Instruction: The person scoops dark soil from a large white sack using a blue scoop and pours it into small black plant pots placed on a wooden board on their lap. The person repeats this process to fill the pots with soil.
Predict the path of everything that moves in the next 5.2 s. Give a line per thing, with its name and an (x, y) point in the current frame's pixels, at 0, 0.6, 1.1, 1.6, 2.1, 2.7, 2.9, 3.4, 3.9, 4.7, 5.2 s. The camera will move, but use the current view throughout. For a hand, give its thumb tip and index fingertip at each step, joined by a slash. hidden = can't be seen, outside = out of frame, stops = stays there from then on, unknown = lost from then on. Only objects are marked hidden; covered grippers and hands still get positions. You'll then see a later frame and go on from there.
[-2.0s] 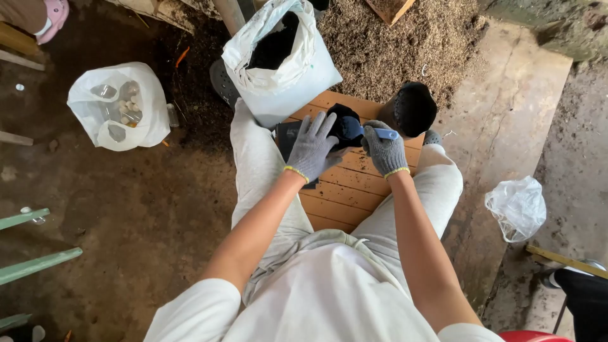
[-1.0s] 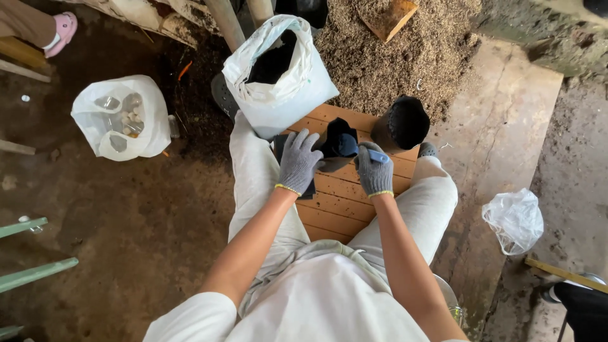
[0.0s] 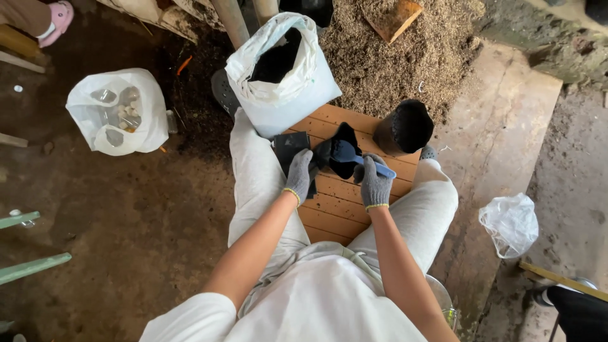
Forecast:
blue plastic scoop: (361, 160) (364, 157) (368, 159) (353, 152) (357, 154) (352, 115) (323, 80) (288, 64) (290, 65) (299, 71) (294, 72)
left hand: (310, 150)/(305, 149) (349, 172)/(345, 161) (317, 151)/(312, 149) (321, 144)/(313, 137) (325, 151)/(324, 136) (327, 148)/(325, 131) (326, 149)/(324, 130) (324, 147)/(322, 129) (325, 145)/(323, 128) (283, 106)/(256, 84) (285, 107)/(258, 83)
right hand: (364, 157)/(360, 157) (358, 153)/(356, 150) (368, 159)/(367, 156) (355, 150)/(352, 148) (358, 153)/(355, 150) (369, 113)/(359, 114) (329, 76)/(322, 72) (281, 56)/(284, 59) (288, 58)/(284, 61) (302, 61)/(296, 65) (293, 62)/(290, 64)

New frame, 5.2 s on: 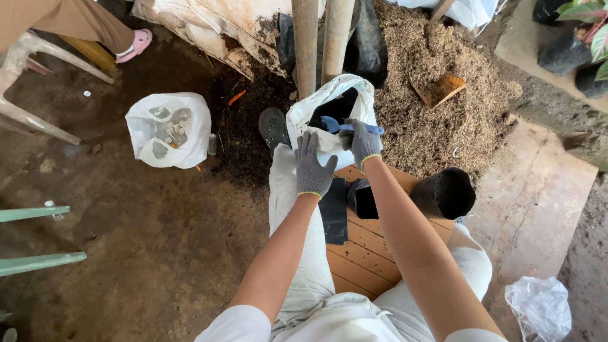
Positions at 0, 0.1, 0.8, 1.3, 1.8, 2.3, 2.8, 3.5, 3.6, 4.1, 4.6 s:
blue plastic scoop: (348, 127) (349, 128) (378, 125) (414, 179) (407, 225) (399, 222) (388, 218) (391, 212) stops
left hand: (336, 158)/(315, 133) (336, 158)/(315, 133) (338, 160)/(316, 136) (348, 179)/(330, 153) (359, 202)/(363, 195) (358, 203)/(361, 191) stops
right hand: (349, 119)/(345, 120) (351, 121)/(346, 122) (387, 118)/(381, 119) (429, 180)/(422, 175) (414, 225)/(409, 219) (397, 222)/(395, 214) (390, 214)/(384, 213) (392, 209)/(384, 208) (392, 208)/(384, 207) (389, 203)/(383, 202) (393, 204)/(388, 208)

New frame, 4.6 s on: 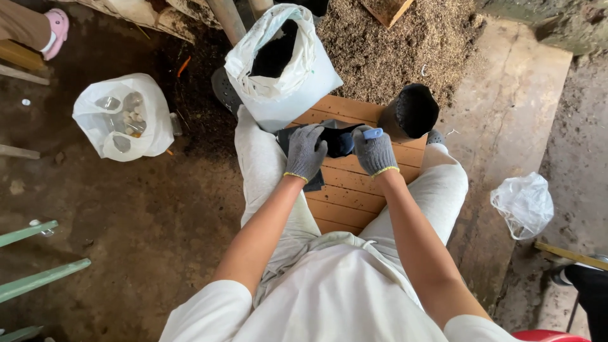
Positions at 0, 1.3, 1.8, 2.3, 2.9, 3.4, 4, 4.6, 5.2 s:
blue plastic scoop: (359, 138) (357, 139) (358, 134) (366, 139) (368, 139) (365, 133) (365, 137) (375, 117) (289, 43)
left hand: (326, 142)/(323, 127) (325, 145)/(324, 126) (327, 146)/(329, 126) (326, 146)/(326, 127) (329, 149)/(330, 126) (329, 149)/(330, 127) (329, 149)/(329, 127) (310, 124)/(302, 104) (284, 83)/(235, 69)
right hand: (358, 132)/(355, 138) (355, 132)/(351, 135) (355, 129)/(351, 130) (363, 134)/(358, 135) (367, 136)/(363, 137) (364, 128)/(361, 128) (370, 129)/(368, 133) (400, 108)/(389, 112) (291, 30)/(294, 46)

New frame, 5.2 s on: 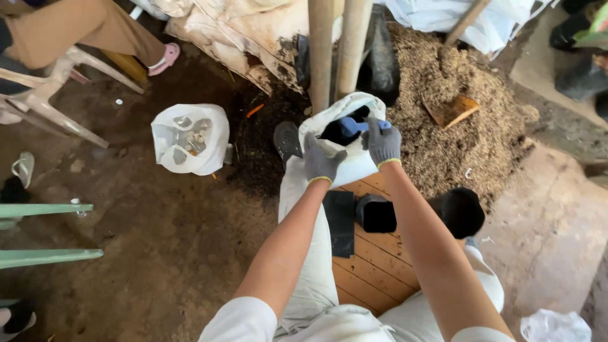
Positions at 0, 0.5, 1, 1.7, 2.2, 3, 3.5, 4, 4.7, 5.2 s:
blue plastic scoop: (364, 126) (355, 128) (363, 132) (387, 126) (407, 152) (414, 236) (416, 237) (410, 226) (407, 229) (412, 225)
left hand: (346, 154)/(309, 132) (345, 154)/(312, 131) (345, 153)/(311, 130) (345, 157)/(314, 133) (360, 177)/(333, 151) (371, 222)/(363, 198) (365, 219)/(362, 206) stops
right hand: (370, 118)/(367, 130) (361, 112)/(358, 133) (379, 121)/(372, 125) (402, 113)/(394, 120) (436, 144)/(424, 145) (414, 235)/(409, 234) (425, 238)/(420, 234) (417, 218)/(412, 222) (414, 225)/(411, 225) (421, 217)/(415, 215)

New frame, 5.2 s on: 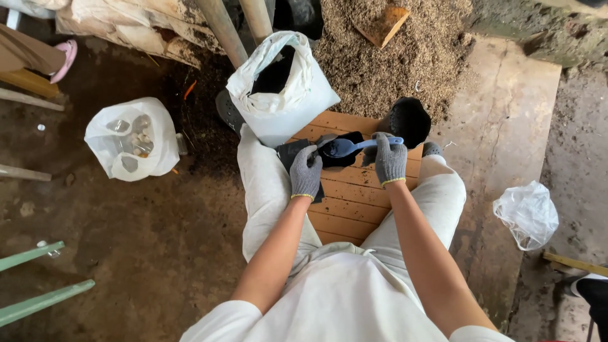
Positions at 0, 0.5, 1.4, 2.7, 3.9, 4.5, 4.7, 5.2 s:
blue plastic scoop: (361, 144) (362, 147) (364, 146) (362, 152) (367, 148) (344, 83) (303, 59) (281, 64)
left hand: (318, 155)/(316, 146) (319, 153)/(317, 145) (319, 154)/(318, 145) (304, 148)/(301, 136) (306, 147)/(301, 135) (268, 108)/(242, 103) (272, 97)/(237, 83) (277, 98)/(237, 81)
right hand: (366, 134)/(362, 135) (362, 141)/(360, 141) (364, 137)/(367, 145) (364, 143)/(364, 144) (366, 141)/(367, 140) (362, 71)/(355, 74) (308, 51)/(307, 53) (278, 59)/(280, 63)

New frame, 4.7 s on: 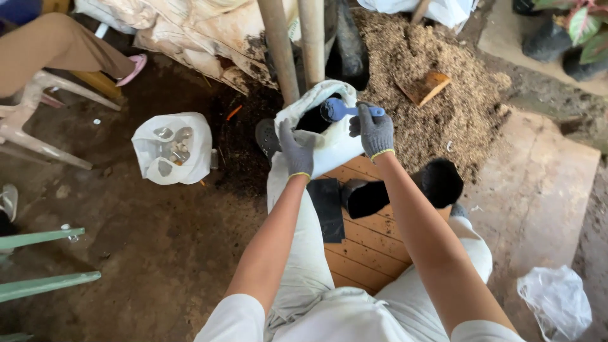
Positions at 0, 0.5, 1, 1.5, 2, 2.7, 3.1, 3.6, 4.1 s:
blue plastic scoop: (351, 111) (328, 110) (327, 120) (337, 106) (336, 111) (360, 104) (363, 109) (402, 162) (402, 204)
left hand: (313, 136)/(285, 120) (318, 138)/(285, 117) (319, 136)/(287, 115) (318, 137)/(288, 116) (318, 137)/(288, 115) (319, 132)/(294, 110) (311, 115)/(300, 107) (332, 154)/(332, 139) (342, 182)/(343, 170)
right hand: (357, 105)/(355, 106) (328, 106)/(327, 109) (323, 116)/(324, 123) (342, 89)/(342, 103) (342, 94)/(344, 106) (374, 91)/(365, 97) (379, 93)/(370, 99) (429, 153)/(418, 157) (414, 196)/(409, 201)

